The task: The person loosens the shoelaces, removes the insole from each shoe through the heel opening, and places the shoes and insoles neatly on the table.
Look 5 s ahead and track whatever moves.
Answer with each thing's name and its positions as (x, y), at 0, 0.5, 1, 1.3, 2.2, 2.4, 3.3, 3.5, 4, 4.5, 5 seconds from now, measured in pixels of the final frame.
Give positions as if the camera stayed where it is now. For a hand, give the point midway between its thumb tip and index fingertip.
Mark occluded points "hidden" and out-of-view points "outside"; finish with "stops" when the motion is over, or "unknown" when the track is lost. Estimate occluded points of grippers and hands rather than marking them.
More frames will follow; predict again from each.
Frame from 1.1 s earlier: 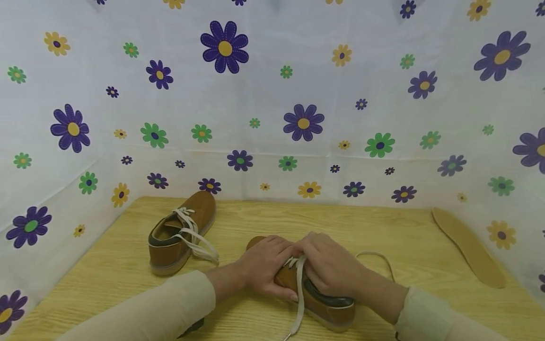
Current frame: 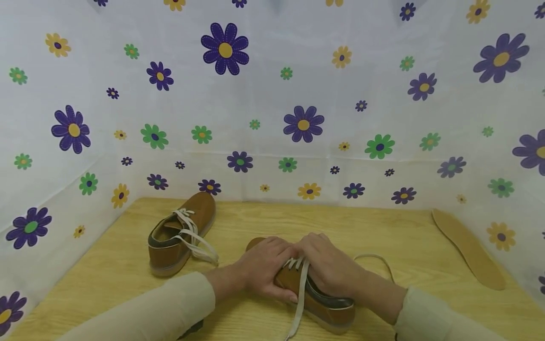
white shoelace: (304, 270) (304, 270) (310, 268) (303, 267) (305, 270) (310, 268) (316, 273) (318, 275) (316, 282) (319, 276) (333, 270)
right hand: (291, 250) (291, 249) (291, 242) (283, 242) (288, 253) (289, 248) (293, 261) (295, 262) (293, 272) (296, 257) (310, 259)

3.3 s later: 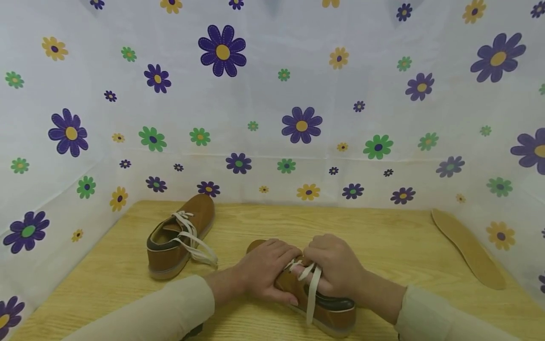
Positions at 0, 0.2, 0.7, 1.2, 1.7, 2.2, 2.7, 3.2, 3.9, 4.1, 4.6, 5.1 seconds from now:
white shoelace: (316, 275) (318, 276) (317, 284) (319, 278) (333, 270) (344, 257) (352, 232) (355, 222) (363, 215) (365, 214) (366, 211) (375, 212)
right hand: (292, 262) (294, 264) (292, 273) (295, 259) (309, 260) (318, 252) (321, 227) (331, 220) (337, 209) (337, 208) (341, 205) (348, 207)

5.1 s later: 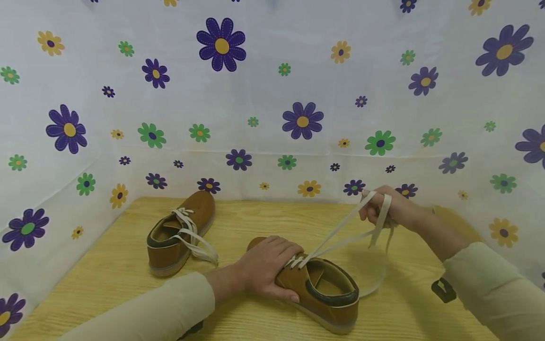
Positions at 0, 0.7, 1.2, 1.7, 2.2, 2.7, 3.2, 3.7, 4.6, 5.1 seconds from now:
white shoelace: (380, 214) (381, 214) (376, 219) (379, 219) (364, 253) stops
right hand: (349, 205) (355, 205) (359, 206) (360, 204) (362, 238) (338, 223) (320, 246) (322, 281) (311, 274) (310, 275)

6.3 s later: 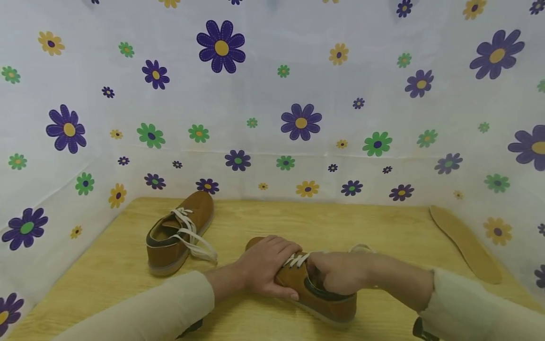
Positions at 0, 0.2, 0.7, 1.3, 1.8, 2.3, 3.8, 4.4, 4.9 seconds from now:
tan insole: hidden hidden hidden hidden hidden hidden (324, 276) (329, 272) (335, 269)
right hand: (308, 274) (309, 274) (307, 277) (307, 276) (306, 272) (309, 273) (317, 256) (322, 252) (329, 248)

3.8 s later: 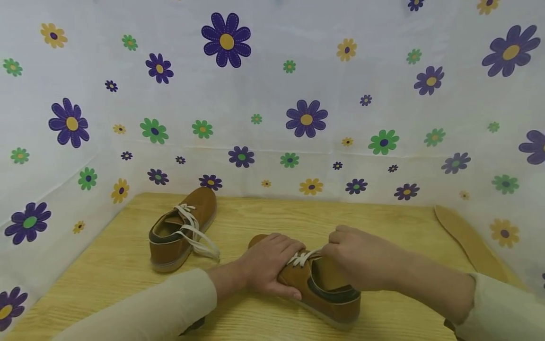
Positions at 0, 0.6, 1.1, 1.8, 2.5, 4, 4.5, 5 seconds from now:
tan insole: (329, 276) (334, 272) (340, 269) (354, 263) (376, 238) hidden hidden hidden
right hand: (321, 255) (327, 252) (334, 248) (353, 240) (387, 195) unknown

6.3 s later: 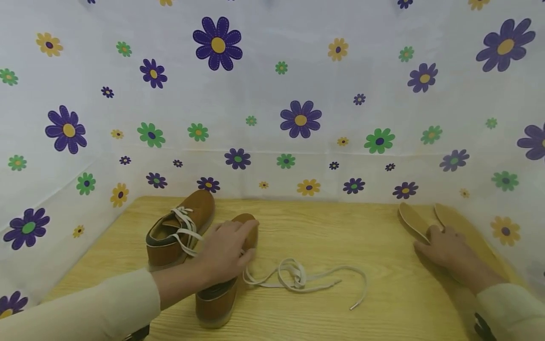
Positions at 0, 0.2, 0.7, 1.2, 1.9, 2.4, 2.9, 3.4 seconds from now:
brown leather shoe: (227, 271) (227, 271) (225, 269) (222, 254) (133, 214) (113, 214) (131, 229) hidden
white shoelace: (292, 277) (292, 277) (290, 275) (277, 275) (194, 249) (183, 246) (182, 249) (178, 251)
left hand: (248, 233) (238, 234) (239, 240) (236, 228) (155, 189) (132, 192) (143, 207) unknown

